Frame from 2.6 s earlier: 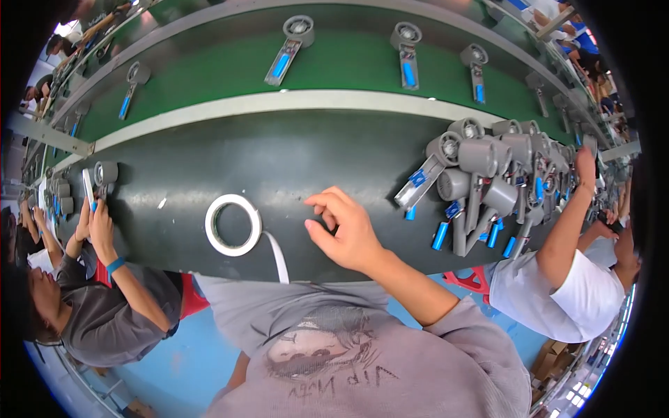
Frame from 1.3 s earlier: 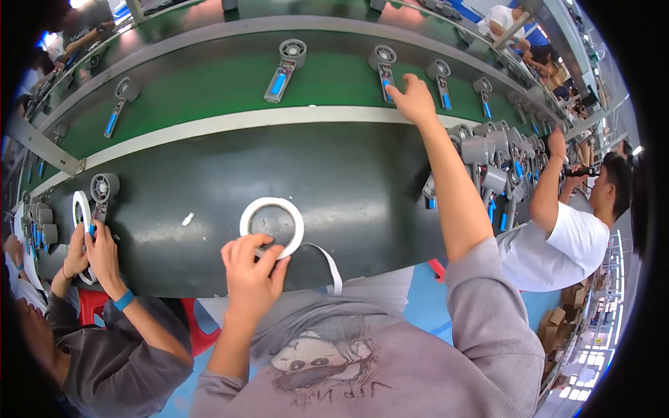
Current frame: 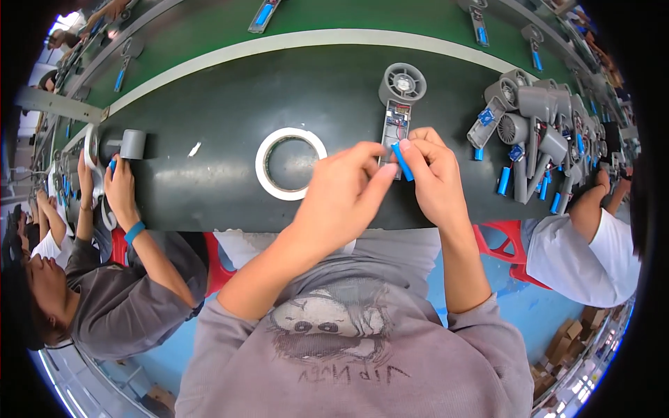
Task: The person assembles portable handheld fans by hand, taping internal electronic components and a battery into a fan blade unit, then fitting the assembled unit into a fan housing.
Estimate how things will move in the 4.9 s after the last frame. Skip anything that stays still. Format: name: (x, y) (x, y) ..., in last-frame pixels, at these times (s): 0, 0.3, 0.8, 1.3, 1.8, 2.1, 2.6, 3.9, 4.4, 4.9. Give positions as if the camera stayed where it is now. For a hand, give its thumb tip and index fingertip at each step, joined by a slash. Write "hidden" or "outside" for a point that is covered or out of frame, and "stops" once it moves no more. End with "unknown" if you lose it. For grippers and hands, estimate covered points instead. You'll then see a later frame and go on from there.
white tape roll: (291, 164) (291, 164) (291, 164) (301, 170) (336, 175) (333, 180) (343, 211) (298, 171) (298, 171) (287, 167)
gray handheld fan unit: (398, 113) (397, 123) (400, 125) (400, 125) (400, 125) (400, 125) (400, 125) (407, 146) (350, 53) (242, 4)
blue cylindrical battery: (402, 161) (392, 167) (397, 163) (388, 171) (387, 179) (383, 180) (424, 133) (391, 172) (346, 82) (244, 13)
left hand: (379, 175)/(376, 157) (386, 161)/(381, 161) (390, 158)/(385, 162) (306, 210)/(310, 194) (321, 216)/(331, 207) (323, 228)/(337, 215) (338, 249)/(348, 233) (430, 116)/(415, 95) (359, 189)/(351, 152) (300, 208)/(295, 195)
right hand: (402, 148)/(401, 161) (398, 160)/(398, 173) (391, 192)/(391, 148) (383, 206)/(383, 153) (383, 211)/(383, 164) (381, 209)/(379, 170) (410, 172)/(420, 128) (418, 179)/(429, 149) (370, 91)/(374, 89) (330, 19)/(342, 21)

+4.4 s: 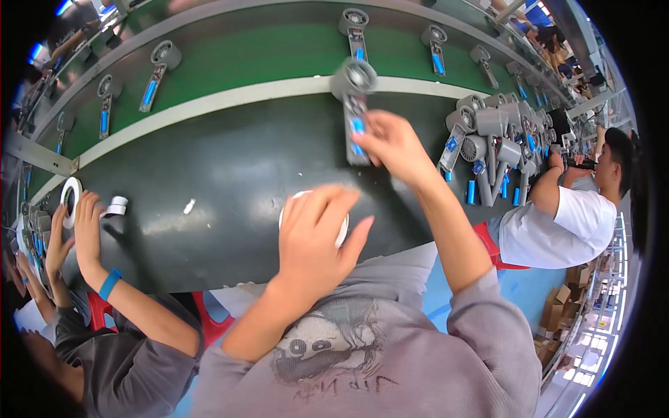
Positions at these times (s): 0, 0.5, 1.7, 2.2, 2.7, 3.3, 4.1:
white tape roll: (313, 220) (290, 213) (274, 221) (280, 221) (287, 219) stops
gray handheld fan unit: (355, 108) (247, 51) stops
gray handheld fan unit: (436, 48) (436, 48) (414, 36) (401, 37) (373, 154) (371, 159) (369, 165)
blue cylindrical battery: (358, 136) (246, 60) stops
blue cylindrical battery: (438, 64) (438, 64) (409, 53) (416, 61) (396, 177) (384, 189) (355, 196)
left hand: (365, 224)/(357, 193) (304, 250)/(301, 238) (298, 243)/(290, 241) (312, 238)/(301, 238) (367, 225)/(361, 207) (381, 202)/(380, 192) (362, 185)/(361, 200)
right hand: (354, 135)/(355, 132) (314, 67)/(320, 67) (397, 56)/(408, 47) (400, 62)/(411, 69) (382, 172)/(387, 185) (384, 190)/(383, 202) (378, 214)/(378, 204)

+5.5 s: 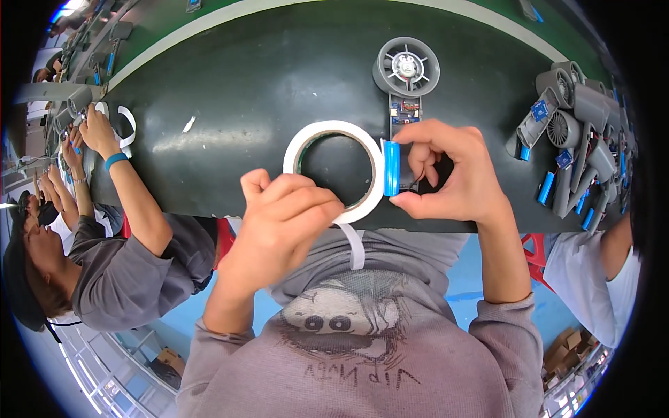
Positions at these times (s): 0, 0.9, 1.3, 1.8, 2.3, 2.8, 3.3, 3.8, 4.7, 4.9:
white tape roll: (334, 172) (324, 191) (324, 191) (324, 191) (340, 190) (347, 191) (307, 148) (313, 146) (308, 154) (308, 154)
gray handheld fan unit: (406, 102) (416, 108) (415, 112) (344, 16) outside stops
gray handheld fan unit: outside outside outside outside outside outside (400, 49) (421, 68) stops
blue cylindrical battery: (391, 168) (407, 167) (402, 160) (350, 53) outside stops
blue cylindrical battery: outside outside outside outside outside outside (424, 120) (420, 115) (408, 125) (401, 127)
left hand: (326, 224)/(332, 211) (419, 94)/(416, 41) (418, 102)/(423, 49) (357, 57)/outside (361, 235)/(350, 201) (365, 232)/(356, 204) (328, 197)/(324, 177) (332, 192)/(334, 161) (414, 118)/(403, 144) (406, 116)/(400, 148)
right hand: (400, 197)/(393, 141) (441, 192)/(434, 140) (433, 186)/(424, 141) (379, 57)/(376, 49) outside outside (419, 76)/(433, 43) (371, 231)/(388, 233) (425, 143)/(435, 125) (409, 162)/(411, 115)

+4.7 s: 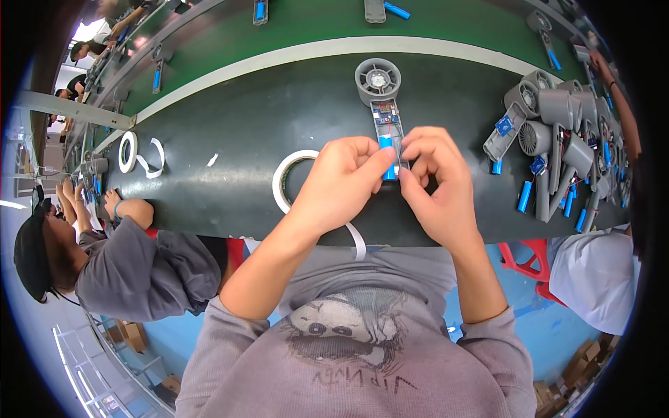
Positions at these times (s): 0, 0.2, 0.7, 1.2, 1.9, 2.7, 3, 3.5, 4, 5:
white tape roll: (307, 185) (307, 185) (308, 184) (324, 184) (319, 187) (328, 180) (312, 203) (310, 201) (310, 201) (296, 179)
gray handheld fan unit: (384, 112) (384, 112) (384, 112) (384, 112) (384, 112) (384, 112) (384, 112) (376, 136) (369, 139) outside
blue cylindrical battery: (388, 158) (381, 160) (378, 172) (368, 181) (363, 168) (374, 172) (388, 149) (378, 178) (376, 176) (337, 3)
left hand: (389, 151)/(384, 174) (382, 151)/(380, 177) (324, 206)/(322, 195) (332, 227)/(330, 212) (347, 227)/(339, 211) (342, 226)/(342, 212) (333, 240)/(331, 222) (388, 124)/(372, 80) (389, 130)/(380, 86) (303, 218)/(301, 206)
right hand: (400, 171)/(407, 155) (389, 187)/(386, 149) (381, 200)/(375, 149) (375, 210)/(368, 158) (383, 196)/(385, 156) (380, 201)/(381, 151) (388, 183)/(393, 137) (406, 204)/(394, 161) (410, 201)/(397, 164) (342, 9)/(359, 8)

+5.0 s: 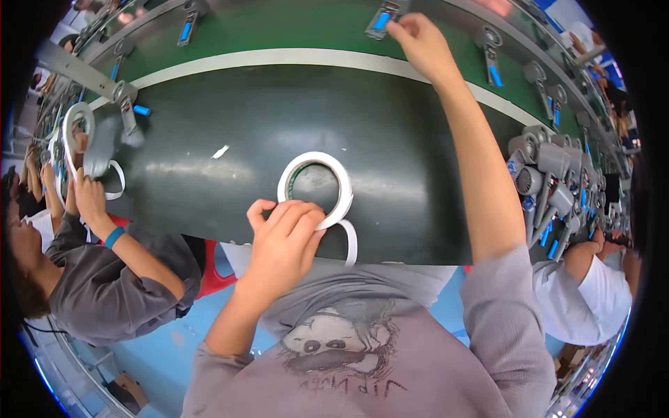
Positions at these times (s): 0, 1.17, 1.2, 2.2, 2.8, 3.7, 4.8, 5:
white tape roll: (315, 190) (317, 173) (319, 177) (322, 181) (322, 181) (322, 185) (343, 201) (345, 206)
gray handheld fan unit: (387, 16) (221, 25) stops
gray handheld fan unit: (491, 54) (458, 35) (454, 37) (432, 145) (428, 149) stops
blue cylindrical battery: (382, 22) (349, 17) stops
blue cylindrical battery: (495, 76) (466, 56) (463, 60) (449, 195) (482, 190) (440, 187) (458, 183) (449, 185)
left hand: (315, 231)/(318, 219) (318, 211)/(328, 200) (318, 213)/(329, 202) (414, 182)/(401, 167) (423, 172)/(401, 144) (324, 227)/(333, 210) (357, 225)/(358, 203) (412, 143)/(399, 104)
right hand: (384, 29)/(395, 32) (453, 56)/(466, 64) (449, 62)/(463, 70) (425, 195)/(430, 191) (413, 205)/(417, 152) (402, 226)/(402, 177) (421, 207)/(424, 162) (428, 208)/(427, 164)

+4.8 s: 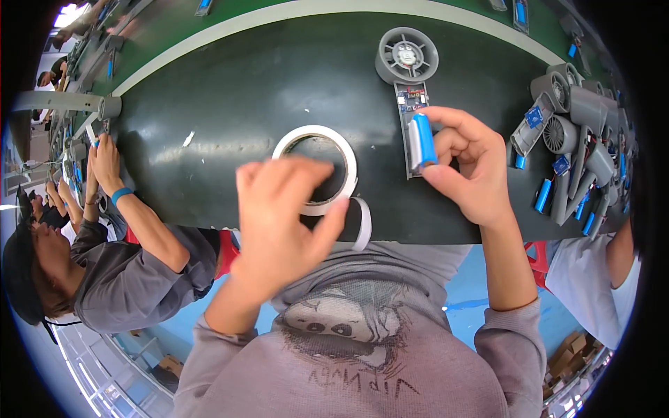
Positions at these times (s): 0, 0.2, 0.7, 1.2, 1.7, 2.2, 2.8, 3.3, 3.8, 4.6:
white tape roll: (314, 169) (315, 176) (315, 176) (315, 176) (315, 176) (282, 149) (277, 150) (279, 155) (281, 148) (281, 148)
gray handheld fan unit: (411, 94) (411, 94) (419, 108) (404, 110) (332, 25) outside stops
gray handheld fan unit: hidden hidden hidden hidden outside outside outside outside (497, 4) (467, 156)
blue cylindrical battery: (423, 140) (398, 145) (368, 152) (372, 152) (336, 55) outside stops
blue cylindrical battery: (573, 50) (573, 50) (573, 50) (573, 50) (573, 50) (573, 50) (573, 50) (510, 21) (475, 63) (409, 168)
left hand: (334, 196)/(329, 171) (391, 87)/(366, 39) (426, 97)/(430, 47) (427, 90)/(426, 55) (325, 123)/(308, 71) (298, 198)/(288, 186) (295, 193)/(291, 178) (295, 197)/(291, 179) (343, 174)/(344, 143) (422, 161)/(408, 144)
right hand: (417, 170)/(417, 111) (426, 171)/(420, 112) (443, 186)/(428, 142) (432, 164)/(446, 111) (363, 55)/(365, 45) (327, 41)/(326, 71) (458, 21)/(462, 19) (514, 14)/(523, 22) (508, 51)/(495, 57) (419, 204)/(427, 179)

